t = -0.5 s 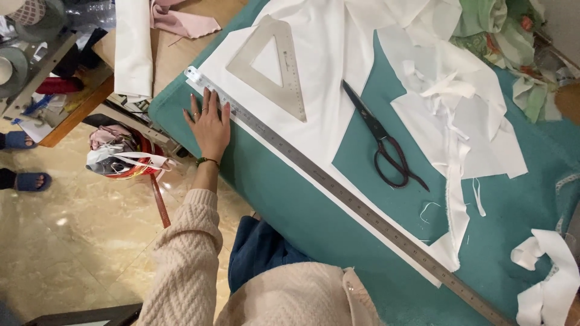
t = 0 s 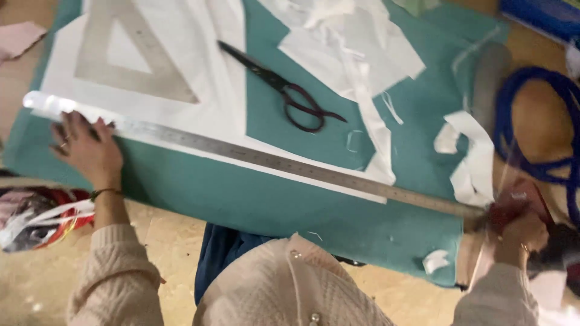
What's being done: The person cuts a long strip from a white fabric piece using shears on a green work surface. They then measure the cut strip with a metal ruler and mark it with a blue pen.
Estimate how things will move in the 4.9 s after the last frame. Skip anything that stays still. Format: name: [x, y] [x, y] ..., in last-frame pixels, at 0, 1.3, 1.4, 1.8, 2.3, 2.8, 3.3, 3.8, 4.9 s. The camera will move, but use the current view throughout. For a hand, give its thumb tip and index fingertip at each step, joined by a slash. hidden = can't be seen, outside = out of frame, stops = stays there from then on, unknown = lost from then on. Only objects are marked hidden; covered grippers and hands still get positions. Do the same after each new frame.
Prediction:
blue pen: hidden hidden [451, 201] [443, 204] [442, 209] [325, 155] [102, 95] [62, 91] [63, 89]
long metal ruler: [263, 159] [263, 159] [278, 153] [273, 155] [266, 158] [259, 155] [265, 154] stops
right hand: [528, 218]/[523, 223] [473, 203]/[478, 190] [441, 202]/[449, 189] [428, 205]/[433, 194] [428, 209]/[440, 194] [317, 162]/[310, 144] [84, 91]/[89, 98] [47, 91]/[55, 91] [54, 90]/[54, 88]

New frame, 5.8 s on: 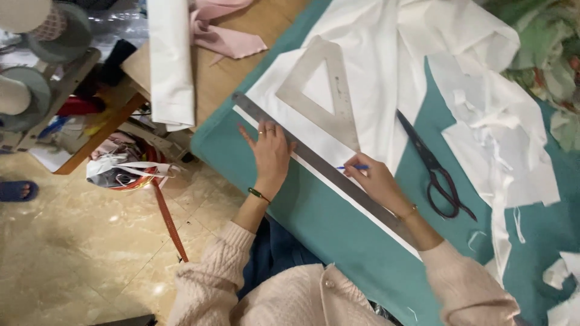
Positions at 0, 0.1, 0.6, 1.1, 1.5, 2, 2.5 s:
blue pen: [353, 167] [367, 177] [406, 209] [455, 249] [486, 277] [533, 314] [497, 299]
left hand: [294, 145]/[276, 131] [298, 150]/[297, 148] [387, 254]/[383, 221] [425, 290]/[421, 255] [443, 309]/[448, 277] [439, 302]/[452, 278] [401, 278]/[411, 255]
right hand: [346, 169]/[344, 168] [360, 181]/[357, 178] [398, 209]/[395, 208] [447, 249]/[442, 246] [480, 276]/[475, 273] [526, 313]/[522, 312] [483, 306]/[495, 292]

